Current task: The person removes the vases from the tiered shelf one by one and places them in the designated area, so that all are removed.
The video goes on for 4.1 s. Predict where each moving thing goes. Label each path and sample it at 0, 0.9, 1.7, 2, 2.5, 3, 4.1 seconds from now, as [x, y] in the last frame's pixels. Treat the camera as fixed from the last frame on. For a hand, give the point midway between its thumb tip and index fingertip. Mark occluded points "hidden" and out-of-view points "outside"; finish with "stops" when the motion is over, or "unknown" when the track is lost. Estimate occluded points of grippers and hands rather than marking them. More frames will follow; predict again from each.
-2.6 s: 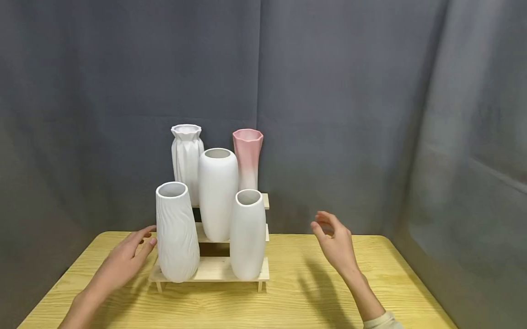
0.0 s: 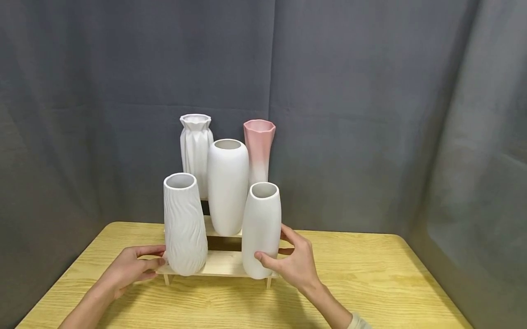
slim smooth white vase: [261, 231] [282, 215] [309, 200] [323, 197] [346, 195] [357, 201] [382, 215]
right hand: [265, 234] [282, 222] [306, 208] [317, 204] [339, 201] [351, 206] [372, 219]

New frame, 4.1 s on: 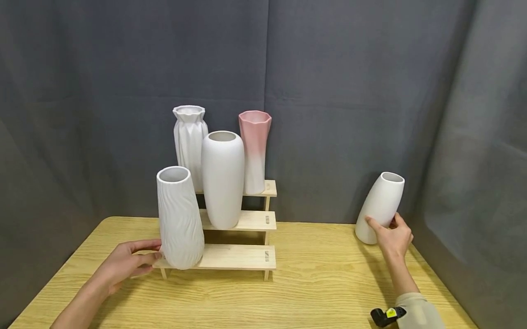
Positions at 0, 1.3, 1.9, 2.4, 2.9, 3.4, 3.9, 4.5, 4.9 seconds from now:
right hand: [370, 211] [378, 197] [343, 194] [297, 210] [246, 227] [202, 237] [190, 236] stops

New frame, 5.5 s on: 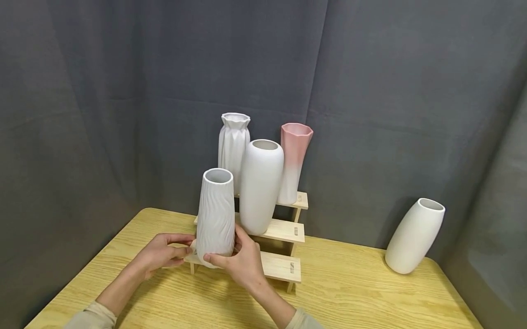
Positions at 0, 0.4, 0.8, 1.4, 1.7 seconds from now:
white wavy-textured vase: [216, 218] [217, 219] [216, 215] [224, 203] [234, 194]
right hand: [218, 235] [218, 236] [218, 234] [223, 226] [232, 219]

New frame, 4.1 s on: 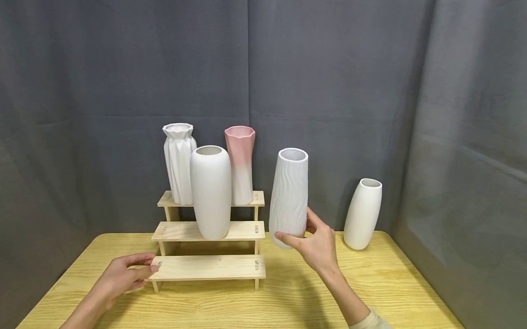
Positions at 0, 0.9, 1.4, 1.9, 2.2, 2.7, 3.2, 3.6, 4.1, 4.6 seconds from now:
white wavy-textured vase: [290, 198] [305, 209] [323, 212] [334, 214] stops
right hand: [286, 217] [300, 223] [319, 224] [326, 226] [326, 226] [331, 227] [336, 223] [334, 211] [319, 212] [317, 212]

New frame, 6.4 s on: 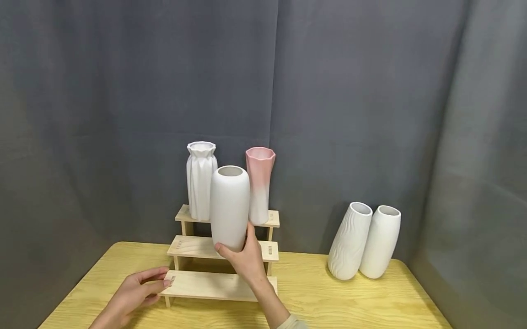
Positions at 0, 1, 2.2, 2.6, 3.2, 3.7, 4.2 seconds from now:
large rounded white vase: [230, 211] [234, 210] [285, 212] [304, 214] [308, 224] [308, 231] [309, 234]
right hand: [232, 226] [232, 226] [276, 229] [295, 231] [303, 238] [306, 244] [306, 246]

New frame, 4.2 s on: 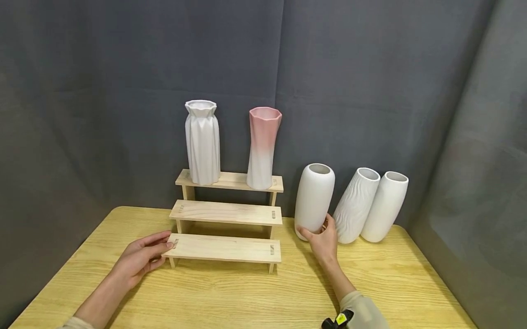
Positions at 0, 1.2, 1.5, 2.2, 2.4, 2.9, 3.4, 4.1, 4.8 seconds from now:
right hand: [309, 215] [321, 210] [316, 203] [292, 190] [284, 186] [270, 172] [260, 171] [258, 175] [250, 180]

